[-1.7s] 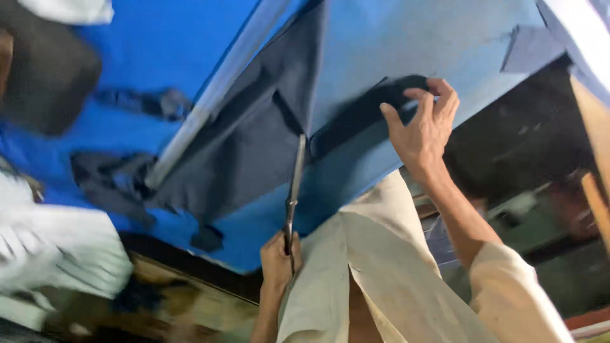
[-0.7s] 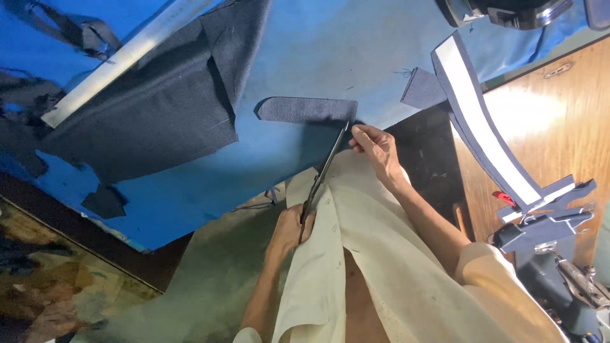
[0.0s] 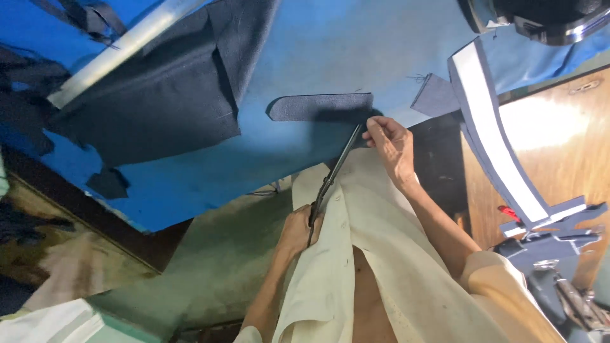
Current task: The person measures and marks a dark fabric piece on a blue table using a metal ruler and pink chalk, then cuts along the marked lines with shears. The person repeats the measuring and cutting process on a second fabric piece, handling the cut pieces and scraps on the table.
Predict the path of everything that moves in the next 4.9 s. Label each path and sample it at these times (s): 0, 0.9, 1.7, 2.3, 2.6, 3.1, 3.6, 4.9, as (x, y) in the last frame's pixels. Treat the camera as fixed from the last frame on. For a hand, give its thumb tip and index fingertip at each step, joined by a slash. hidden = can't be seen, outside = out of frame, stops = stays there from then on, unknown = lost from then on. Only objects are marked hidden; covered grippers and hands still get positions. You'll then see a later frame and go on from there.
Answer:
large metal shears: (327, 183) (344, 169) (97, 209) (77, 179) (88, 185) stops
small rounded dark fabric strip: (321, 107) (323, 108) (410, 107) (563, 207) (539, 177) (529, 172) stops
large dark fabric piece: (172, 95) (172, 95) (172, 95) (172, 95) (172, 95) (188, 89) (209, 94) (235, 83)
pink tailor's chalk: hidden hidden hidden hidden hidden hidden (274, 37) (292, 5)
left hand: (320, 215)/(316, 223) (332, 200)/(327, 215) (136, 208)/(152, 211) (127, 193)/(120, 203) (147, 181)/(138, 177) (259, 109)/(262, 113) (112, 158)/(97, 160) (60, 131)/(30, 132)
right hand: (370, 122)/(366, 121) (374, 139)/(375, 141) (418, 129)/(423, 108) (567, 212)/(570, 210) (564, 191)/(570, 207) (393, 171)/(390, 157) (287, 124)/(326, 100) outside

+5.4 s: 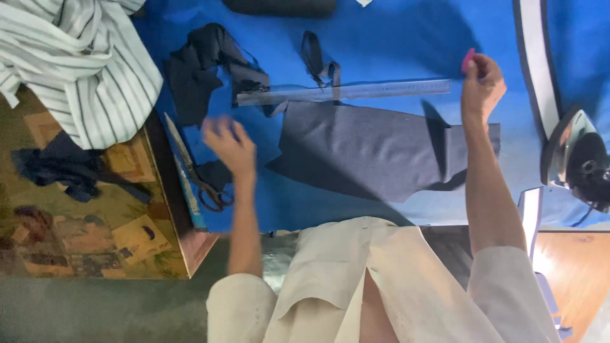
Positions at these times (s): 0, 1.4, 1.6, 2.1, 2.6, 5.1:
large dark fabric piece: (376, 150) (375, 154) (378, 150) (374, 126) (440, 143) (449, 142)
pink tailor's chalk: (468, 62) hidden hidden (502, 90) hidden (396, 141)
left hand: (234, 123)/(222, 115) (284, 147)/(276, 155) (287, 151)/(283, 151) (301, 82)/(307, 81) unknown
right hand: (473, 64)/(476, 55) (477, 157)/(490, 157) (487, 149)/(500, 149) (442, 186)/(444, 191) (377, 206)/(373, 212) (409, 132)/(413, 122)

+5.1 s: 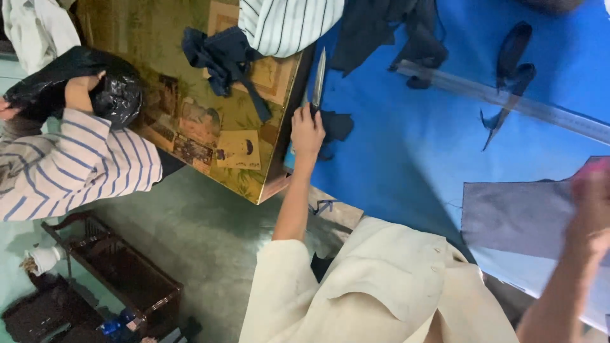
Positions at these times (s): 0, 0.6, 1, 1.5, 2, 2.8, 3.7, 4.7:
metal ruler: (505, 100) (505, 100) (499, 88) (493, 79) (479, 190) (486, 197) stops
pink tailor's chalk: (593, 173) (519, 276) outside outside (491, 260) (517, 288) (525, 290) (564, 302)
left hand: (317, 110)/(309, 104) (398, 97)/(400, 89) (505, 114)/(518, 98) (483, 127)/(481, 126) (482, 217)/(495, 210) (506, 220)/(569, 229) (497, 222)/(560, 230) (494, 222)/(559, 228)
right hand: (569, 180)/(581, 172) (495, 266)/(489, 262) (476, 330)/(470, 321) (456, 329)/(450, 322) (458, 240)/(458, 242) (485, 275)/(480, 270) (489, 281)/(488, 277) (517, 285)/(514, 280)

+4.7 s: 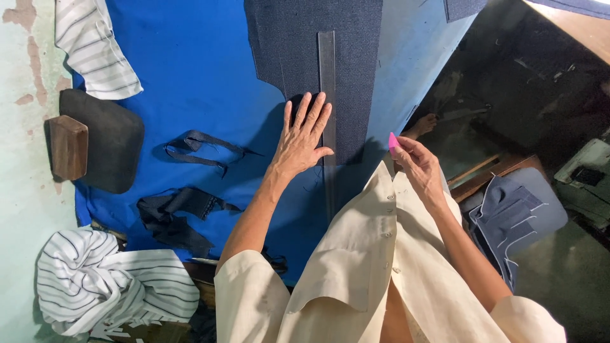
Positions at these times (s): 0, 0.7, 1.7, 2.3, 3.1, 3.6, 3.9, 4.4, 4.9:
metal ruler: (328, 126) (329, 126) (333, 123) (325, 141) (336, 147) (340, 148) (340, 148) (337, 154) (333, 165)
pink tailor's chalk: (393, 143) (356, 85) (371, 146) (417, 108) (410, 67) (477, 92) (464, 93) (425, 83) (344, 75)
left hand: (334, 152)/(333, 105) (336, 153)/(331, 104) (324, 145)/(312, 116) (319, 187)/(315, 185) (332, 190)/(322, 181) (331, 189)/(321, 182) (331, 190)/(322, 182) (330, 197)/(321, 189) (327, 201)/(319, 192)
right hand: (396, 148)/(398, 137) (358, 88)/(359, 79) (373, 154)/(374, 148) (419, 107)/(417, 107) (410, 77)/(410, 67) (475, 97)/(476, 93) (461, 100)/(464, 94) (422, 97)/(424, 85) (346, 84)/(340, 78)

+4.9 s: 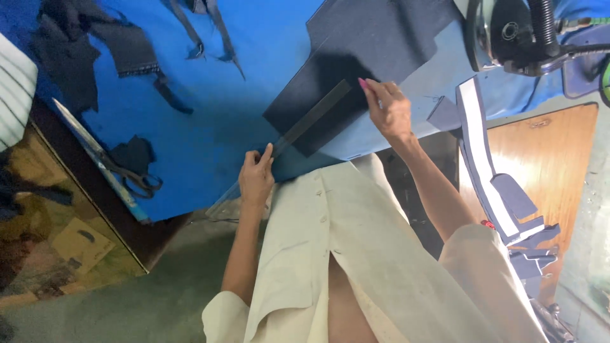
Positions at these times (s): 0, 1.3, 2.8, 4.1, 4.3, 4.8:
large metal shears: (107, 160) (107, 160) (250, 187) (260, 181) (260, 180) (263, 178)
large dark fabric piece: (357, 62) (357, 62) (332, 95) (336, 89) stops
metal ruler: (281, 145) (212, 89) stops
pink tailor's chalk: (364, 86) (356, 16) stops
left hand: (268, 158)/(270, 146) (155, 180)/(141, 174) (237, 196)/(231, 202) (247, 191)/(240, 199) (247, 189)/(240, 198) (252, 184)/(245, 193)
right hand: (365, 90)/(366, 82) (347, 150)/(338, 150) (303, 145)/(301, 155) stops

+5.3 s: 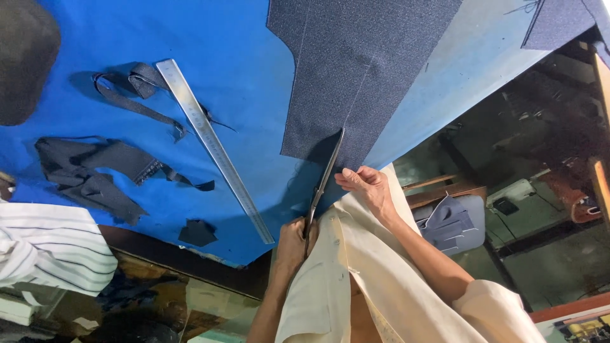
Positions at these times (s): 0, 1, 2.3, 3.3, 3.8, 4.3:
large metal shears: (318, 192) (329, 168) (334, 155) (370, 177) (475, 159) (491, 102)
large dark fabric piece: (353, 67) (352, 53) (354, 45) outside stops
left hand: (315, 222)/(307, 237) (328, 199)/(319, 212) (332, 183)/(321, 205) (368, 223)/(366, 235) (513, 193)/(515, 209) (542, 119)/(555, 124)
right hand: (345, 171)/(352, 180) (344, 170)/(353, 179) (343, 169)/(348, 178) (457, 92)/(442, 98) (470, 67)/(452, 75) (451, 41)/(439, 47)

